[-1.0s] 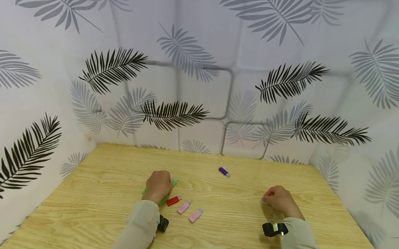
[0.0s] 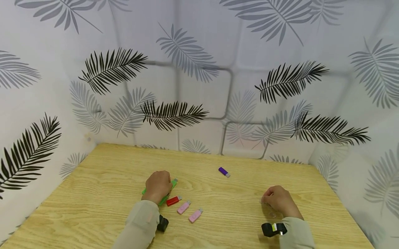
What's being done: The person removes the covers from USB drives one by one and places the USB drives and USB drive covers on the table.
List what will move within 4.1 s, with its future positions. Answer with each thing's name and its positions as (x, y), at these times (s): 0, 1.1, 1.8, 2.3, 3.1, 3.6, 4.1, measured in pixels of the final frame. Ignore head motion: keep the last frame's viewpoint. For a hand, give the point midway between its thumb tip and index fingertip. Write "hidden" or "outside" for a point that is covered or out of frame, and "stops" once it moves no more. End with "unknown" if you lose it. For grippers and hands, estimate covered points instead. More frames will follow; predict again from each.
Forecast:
purple USB drive: (224, 172) (224, 172) (224, 172) (223, 173) (228, 172) (228, 169) (231, 165)
right hand: (259, 193) (245, 186) (228, 171) (224, 175) (227, 176) (228, 171) (232, 167)

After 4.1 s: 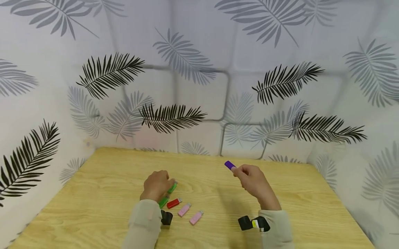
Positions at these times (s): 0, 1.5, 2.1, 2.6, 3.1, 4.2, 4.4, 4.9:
purple USB drive: (230, 166) (227, 168) (222, 171) (216, 177) stops
left hand: (175, 176) (179, 169) (203, 161) (214, 167) (217, 172) stops
right hand: (231, 168) (232, 169) (228, 172) (223, 177) stops

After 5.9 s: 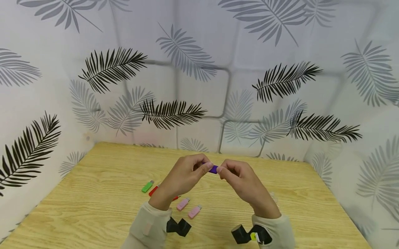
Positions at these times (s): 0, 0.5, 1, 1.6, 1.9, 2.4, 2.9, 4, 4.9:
purple USB drive: (214, 169) (213, 169) (213, 169) (212, 171) (212, 172) (214, 174) (198, 161) (193, 157) (193, 163)
clear USB cover: hidden hidden hidden hidden hidden (220, 177) (231, 170) (258, 171) (259, 162)
left hand: (213, 164) (212, 164) (212, 164) (210, 166) (210, 167) (211, 169) (189, 155) (192, 157) (194, 162)
right hand: (219, 170) (219, 170) (219, 170) (218, 172) (218, 173) (221, 176) (241, 169) (254, 166) (256, 159)

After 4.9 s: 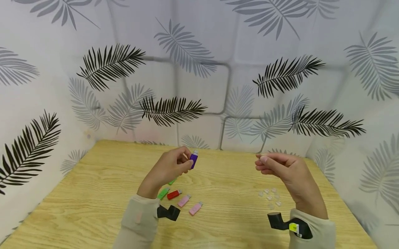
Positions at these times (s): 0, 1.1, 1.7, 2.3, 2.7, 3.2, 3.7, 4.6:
purple USB drive: (193, 160) (189, 171) (188, 174) (189, 181) (190, 182) (190, 183) (190, 182) hidden
clear USB cover: (259, 158) (269, 184) (266, 195) (264, 202) (263, 202) (261, 202) (261, 201) hidden
left hand: (194, 159) (190, 170) (189, 173) (191, 177) stops
right hand: (256, 156) (265, 181) (263, 192) (264, 194) (263, 195) stops

